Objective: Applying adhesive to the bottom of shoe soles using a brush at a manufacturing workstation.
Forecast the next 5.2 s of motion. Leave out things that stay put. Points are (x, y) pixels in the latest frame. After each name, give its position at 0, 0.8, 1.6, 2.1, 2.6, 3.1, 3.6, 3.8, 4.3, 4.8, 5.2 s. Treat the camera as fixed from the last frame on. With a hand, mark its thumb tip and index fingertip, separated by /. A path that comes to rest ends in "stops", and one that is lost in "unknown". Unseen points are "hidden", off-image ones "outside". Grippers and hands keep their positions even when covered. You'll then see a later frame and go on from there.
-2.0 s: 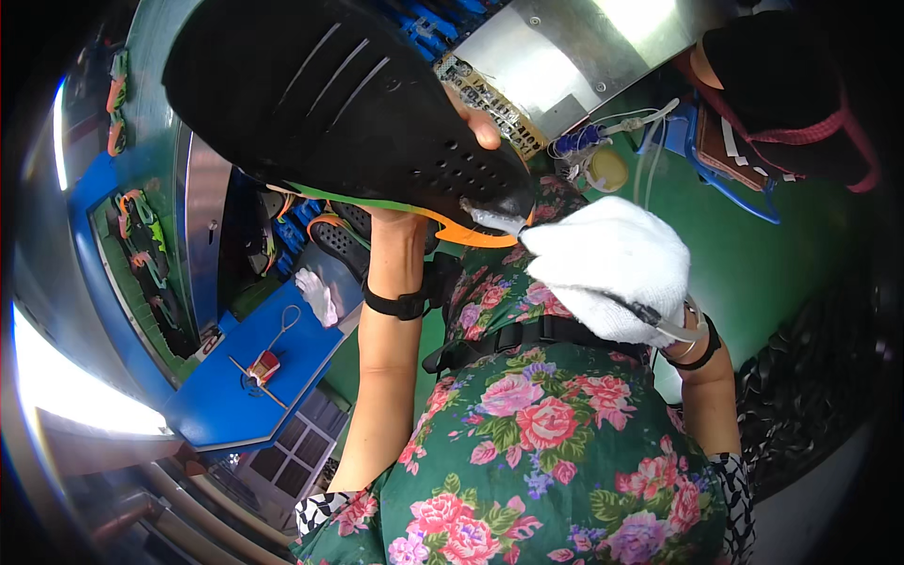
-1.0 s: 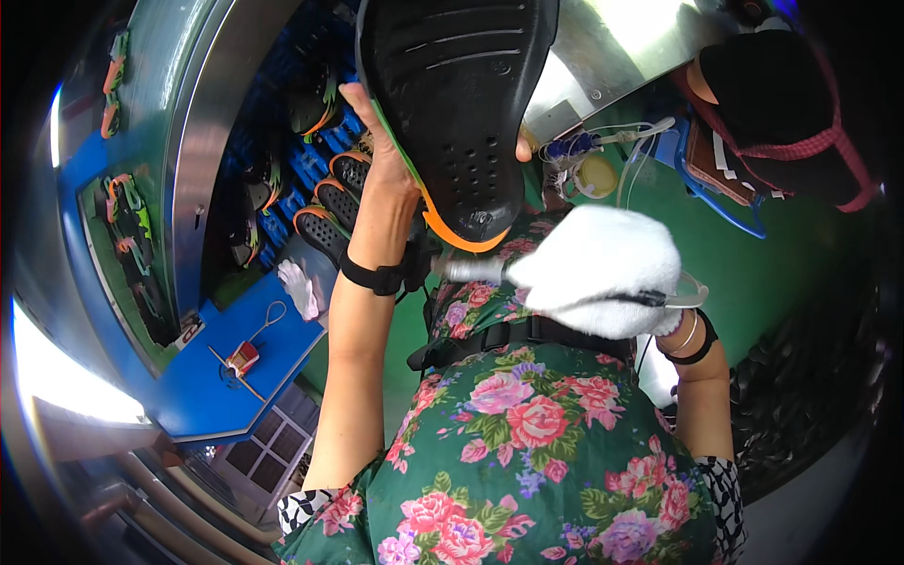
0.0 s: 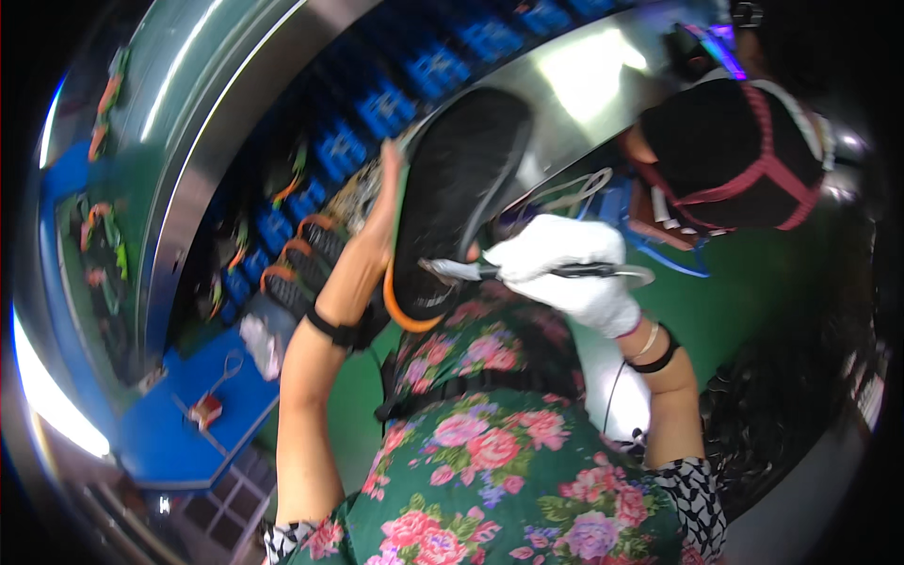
black shoe sole with orange and green trim: (449, 198) (438, 206) (437, 183) (413, 167) (375, 159) (357, 144) (352, 148) (356, 150) (377, 164) (419, 180) (471, 188)
glue brush with feed tube: (501, 271) (526, 264) (443, 237) (441, 217) (444, 222) (439, 261) (454, 263) (466, 264) (460, 303) (466, 338) (472, 331)
left hand: (377, 140)/(474, 163) (370, 210)/(433, 195) (387, 213)/(467, 194) (377, 188)/(464, 173) (329, 182)/(424, 127) (316, 165)/(404, 105) (312, 162)/(395, 105) (303, 172)/(380, 102) (309, 181)/(414, 123) (330, 179)/(447, 154) (411, 181)/(456, 185)
right hand: (515, 279)/(511, 271) (508, 273)/(507, 259) (461, 279)/(442, 234) (436, 254)/(407, 211) (459, 252)/(441, 227) (445, 294)/(422, 275) (457, 290)/(440, 276) (473, 285)/(473, 276) (462, 326)/(441, 313) (477, 361)/(450, 356) (481, 353)/(456, 354)

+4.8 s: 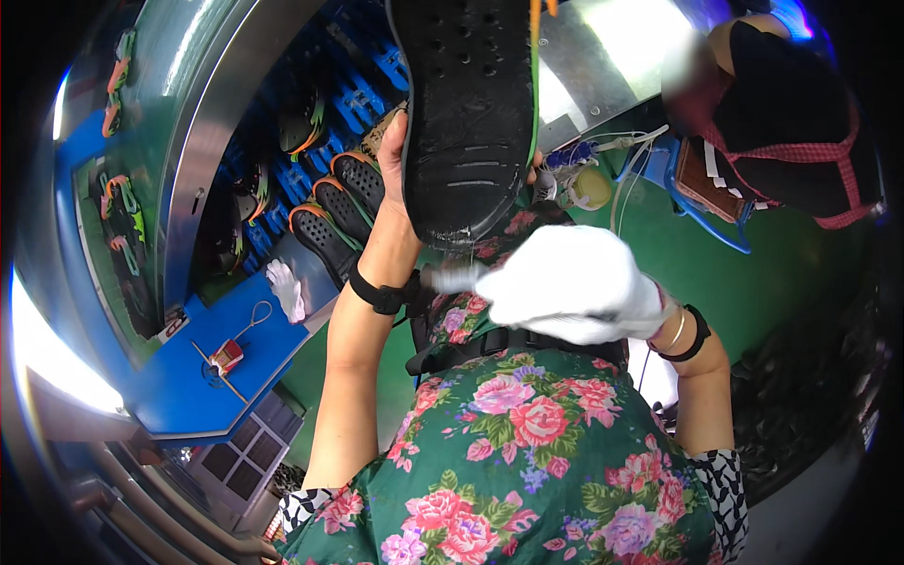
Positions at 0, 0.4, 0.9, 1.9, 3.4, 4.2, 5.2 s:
black shoe sole with orange and green trim: (469, 106) (530, 121) (545, 128) (481, 143) (124, 151) stops
black shoe sole with orange and green trim: hidden hidden hidden hidden hidden (402, 109) (457, 132)
glue brush with feed tube: (516, 292) (523, 284) (525, 253) (593, 113) (563, 168) (545, 159) (459, 193)
left hand: (363, 104)/(500, 82) (458, 109)/(510, 117) (468, 109)/(506, 120) (419, 132)/(504, 131) unknown
right hand: (525, 320)/(496, 312) (529, 310)/(502, 309) (533, 292)/(509, 290) (565, 116)/(552, 94) (551, 173)/(547, 152) (562, 193)/(569, 174) (497, 212)/(458, 168)

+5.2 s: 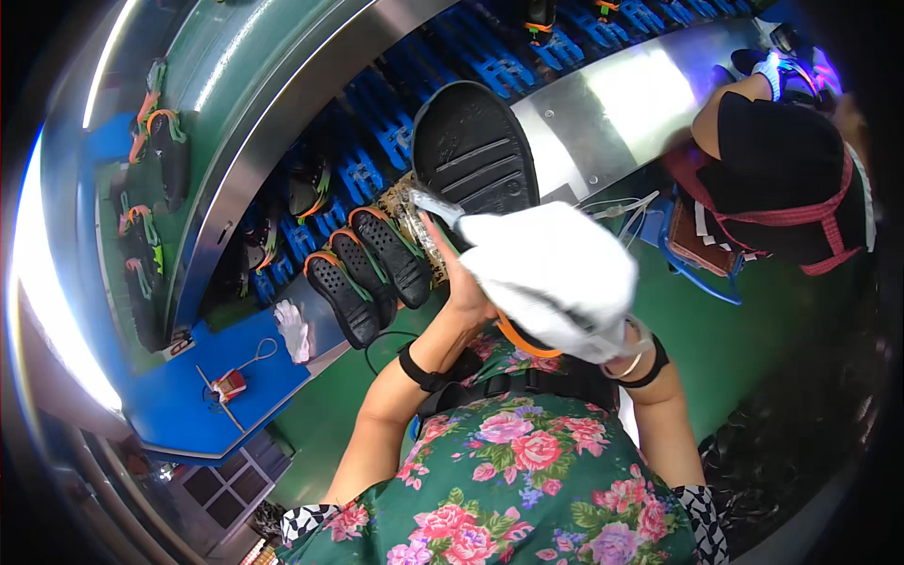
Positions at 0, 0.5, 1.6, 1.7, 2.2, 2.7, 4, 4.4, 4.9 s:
black shoe sole with orange and green trim: (483, 198) (476, 200) (445, 186) (438, 188) (428, 178) (429, 175) (418, 157) (422, 154) (427, 164)
glue brush with feed tube: (487, 247) (509, 240) (502, 288) (515, 268) (509, 291) (535, 286) (549, 290) (545, 302) (539, 309)
left hand: (421, 223)/(508, 198) (417, 220)/(497, 190) (397, 220)/(505, 214) (387, 211)/(499, 206) (348, 210)/(477, 169) (349, 207)/(477, 161) (346, 205)/(482, 167) (330, 203)/(481, 153) (334, 203)/(475, 141)
right hand: (515, 265)/(489, 227) (513, 278)/(486, 248) (510, 322)/(492, 302) (519, 307)/(504, 286) (514, 320)/(497, 306) (539, 307)/(535, 290) (551, 301)/(550, 291) (552, 325)/(548, 313) (544, 337)/(546, 330)

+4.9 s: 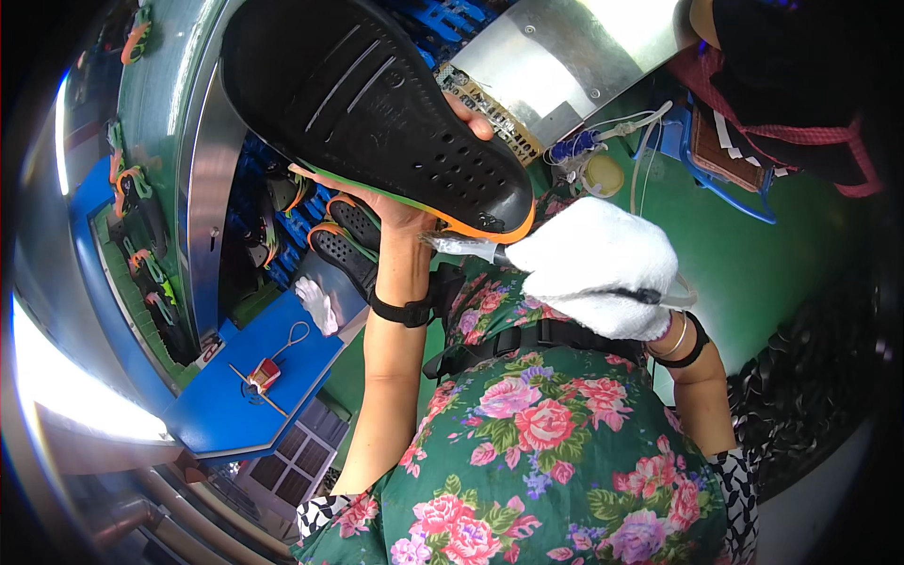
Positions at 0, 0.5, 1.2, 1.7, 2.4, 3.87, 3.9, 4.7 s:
black shoe sole with orange and green trim: (374, 120) (348, 128) (359, 118) (356, 119) (363, 117) (509, 127) (509, 135) (493, 147)
glue brush with feed tube: (530, 264) (539, 268) (538, 260) (540, 265) (554, 248) (534, 276) (530, 285) (575, 158)
left hand: (291, 188)/(421, 81) (319, 194)/(431, 118) (326, 152)/(444, 113) (312, 174)/(447, 119) (327, 162)/(450, 120) (420, 84)/(532, 112) (421, 85)/(530, 114) (459, 108)/(528, 133)
right hand: (541, 295)/(538, 289) (547, 298)/(532, 284) (552, 285)/(542, 273) (558, 286)/(546, 270) (568, 272)/(560, 262) (544, 304)/(523, 298) (546, 314)/(525, 309) (574, 175)/(565, 151)

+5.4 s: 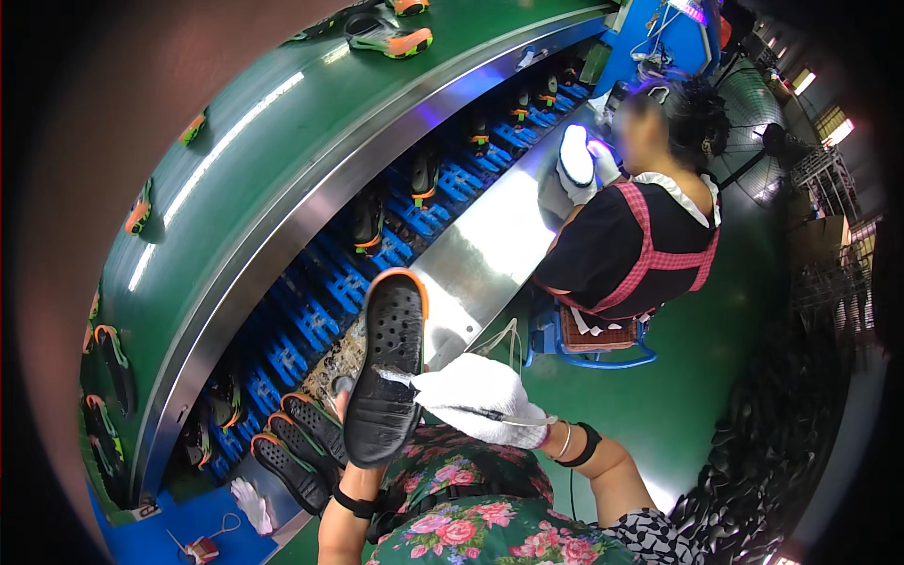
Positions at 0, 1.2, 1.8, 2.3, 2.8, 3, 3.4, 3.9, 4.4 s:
black shoe sole with orange and green trim: (386, 367) (376, 363) (351, 356) (341, 350) (328, 348) (327, 348) (334, 349) (361, 341) (402, 340)
glue brush with feed tube: (445, 395) (397, 389) (401, 393) (397, 425) (413, 417) (418, 423) (421, 420) (421, 430) (424, 452)
left hand: (333, 380)/(374, 357) (351, 387)/(407, 359) (317, 374)/(385, 325) (311, 367)/(384, 321) (299, 365)/(363, 312) (293, 366)/(356, 312) (299, 360)/(365, 315) (308, 351)/(385, 317) (352, 352)/(398, 346)
right hand: (436, 410)/(423, 396) (397, 412)/(377, 396) (414, 420)/(391, 403) (412, 442)/(392, 436) (422, 440)/(408, 432) (426, 441)/(415, 432) (430, 440)/(420, 430) (430, 452)/(412, 444) (437, 469)/(413, 461)

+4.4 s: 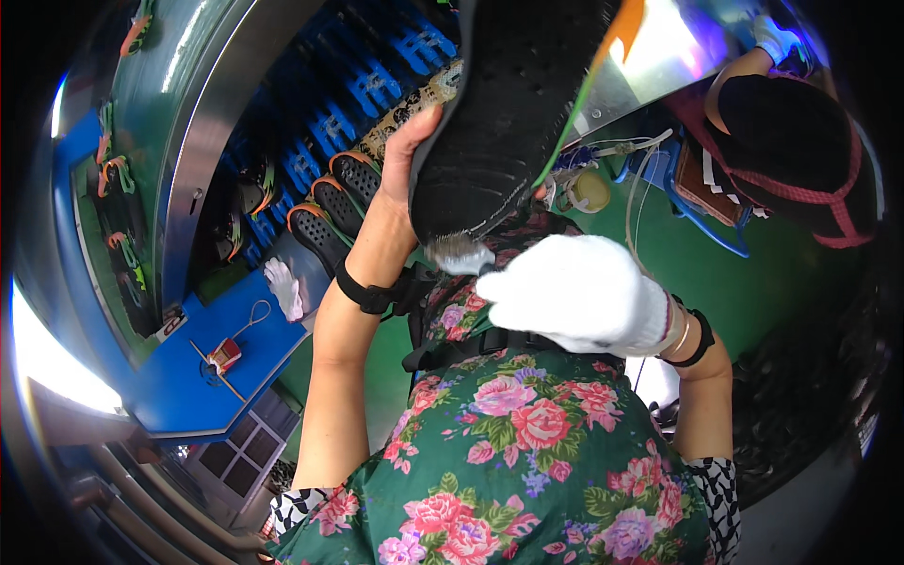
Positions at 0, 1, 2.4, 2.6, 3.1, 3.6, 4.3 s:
black shoe sole with orange and green trim: (516, 99) (486, 111) (350, 178) (343, 187) (378, 203) (338, 222) (384, 198)
glue brush with feed tube: (516, 285) (523, 252) (601, 209) (593, 201) (583, 188) (566, 183) (565, 179)
left hand: (432, 102)/(506, 106) (410, 103)/(509, 101) (344, 214)/(371, 147) (324, 200)/(398, 194) (347, 221)/(394, 192) (317, 246)/(344, 218) (357, 221)/(395, 192)
right hand: (525, 314)/(498, 301) (538, 274)/(530, 265) (615, 216)/(624, 196) (608, 208)/(614, 188) (603, 193)/(601, 172) (582, 187)/(579, 165) (578, 184)/(575, 161)

